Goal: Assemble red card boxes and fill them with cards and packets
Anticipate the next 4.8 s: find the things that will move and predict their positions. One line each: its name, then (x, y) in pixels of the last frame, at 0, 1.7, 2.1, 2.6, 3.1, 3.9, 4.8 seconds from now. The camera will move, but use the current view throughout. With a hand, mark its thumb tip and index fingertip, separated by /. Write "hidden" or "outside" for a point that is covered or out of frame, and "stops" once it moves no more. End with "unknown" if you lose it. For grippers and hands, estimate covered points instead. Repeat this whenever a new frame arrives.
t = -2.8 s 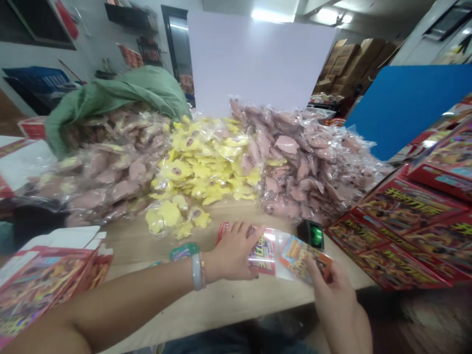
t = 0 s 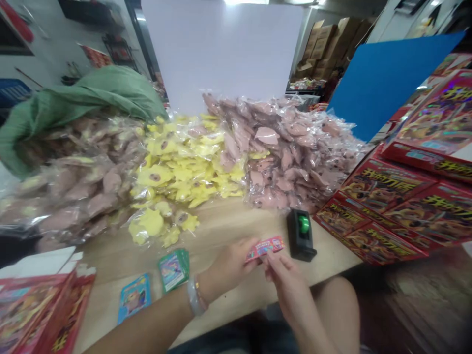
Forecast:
red card box: (264, 252) outside outside outside outside stops
red card box: (22, 315) (272, 213) (436, 193) (426, 188) (338, 254) (280, 340) (246, 247)
left hand: (259, 261)/(264, 242) (357, 227)/(369, 145) outside outside (339, 231)/(304, 198) (263, 303)/(245, 263) (235, 245)/(246, 232)
right hand: (269, 252)/(266, 267) outside outside outside (347, 282)/(339, 244) (291, 302)/(273, 292) (329, 250)/(331, 242)

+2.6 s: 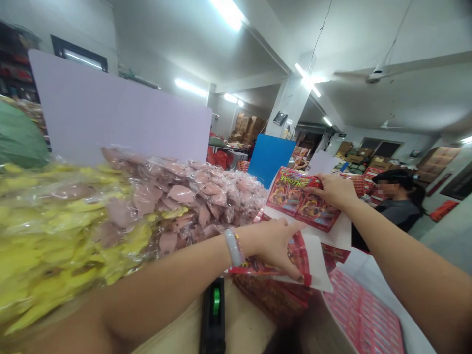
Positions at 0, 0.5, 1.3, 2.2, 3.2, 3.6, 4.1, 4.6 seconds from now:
red card box: (279, 258) outside hidden outside outside outside outside outside
left hand: (302, 284)/(308, 225) (204, 348)/(186, 290) outside outside outside unknown
right hand: (305, 189)/(314, 180) outside outside outside/(234, 332) outside outside unknown

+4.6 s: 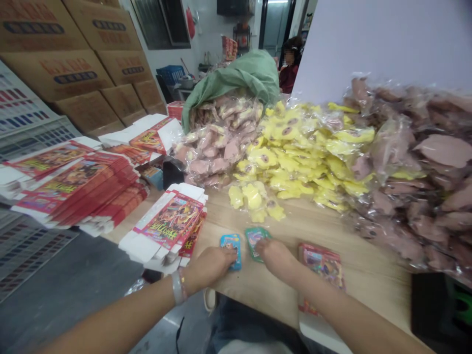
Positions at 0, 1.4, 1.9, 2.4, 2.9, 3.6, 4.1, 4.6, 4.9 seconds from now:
red card box: (322, 277) (322, 277) (322, 277) (331, 294) (340, 251) (352, 256) outside outside outside
blue picture card: (230, 251) (235, 256) (285, 264) (418, 250) (388, 231) (470, 310) hidden hidden hidden
green picture card: (257, 242) (261, 247) (272, 256) hidden hidden hidden hidden hidden hidden
left hand: (235, 263)/(238, 264) (235, 271)/(233, 263) (270, 256)/(277, 256) (328, 303)/(376, 316) (340, 279)/(361, 237) (366, 287)/(391, 237) outside/(447, 309) outside outside/(358, 313)
right hand: (262, 254)/(259, 256) (270, 256)/(259, 247) (296, 260)/(285, 259) (428, 244)/(419, 243) (394, 228)/(387, 226) (469, 315)/(453, 303) outside outside outside

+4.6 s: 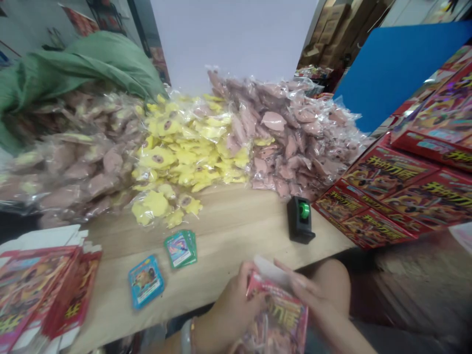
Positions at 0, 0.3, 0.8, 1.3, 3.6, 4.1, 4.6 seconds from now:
red card box: (274, 317) (275, 321) (267, 353) (268, 277) hidden (358, 209) outside
red card box: (27, 290) (27, 290) (27, 290) hidden (21, 306) (211, 248) (463, 172)
left hand: (267, 298)/(262, 282) (271, 313)/(245, 258) (268, 333)/(261, 272) (267, 259)/(277, 246) (67, 266)/(2, 261) unknown
right hand: (295, 283)/(271, 277) (276, 299)/(257, 278) (272, 344)/(249, 306) (323, 257)/(323, 238) unknown

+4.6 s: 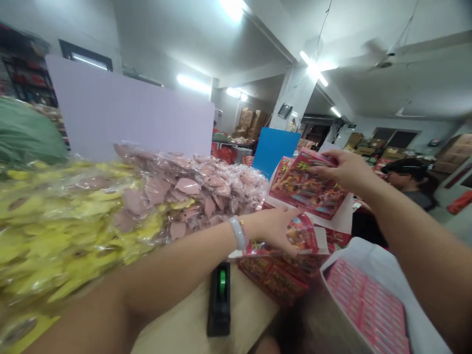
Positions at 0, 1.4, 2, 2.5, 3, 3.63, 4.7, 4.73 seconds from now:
red card box: (323, 187) (304, 203) stops
red card box: (289, 237) outside hidden hidden outside outside outside outside
left hand: (299, 256)/(304, 211) outside outside outside outside outside unknown
right hand: (307, 170)/(313, 161) outside outside unknown

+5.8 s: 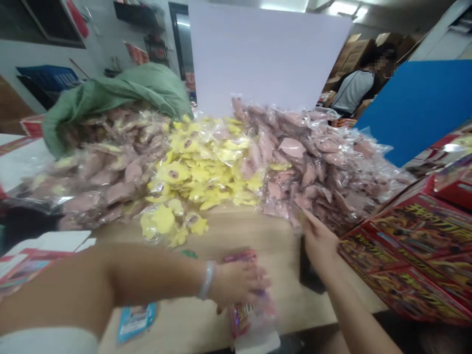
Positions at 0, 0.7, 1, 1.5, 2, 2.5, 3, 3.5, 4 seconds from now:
red card box: (249, 295) (238, 235) (249, 256) (275, 324) outside outside outside outside (283, 273)
pink toy in clear packet: (295, 214) (298, 232) (292, 266) hidden hidden hidden hidden hidden hidden
left hand: (243, 321)/(275, 307) (244, 256)/(247, 214) (254, 278)/(265, 235) (268, 349)/(267, 276) outside/(256, 324) outside/(248, 321) outside/(259, 314) outside/(257, 320) (282, 286)/(295, 278)

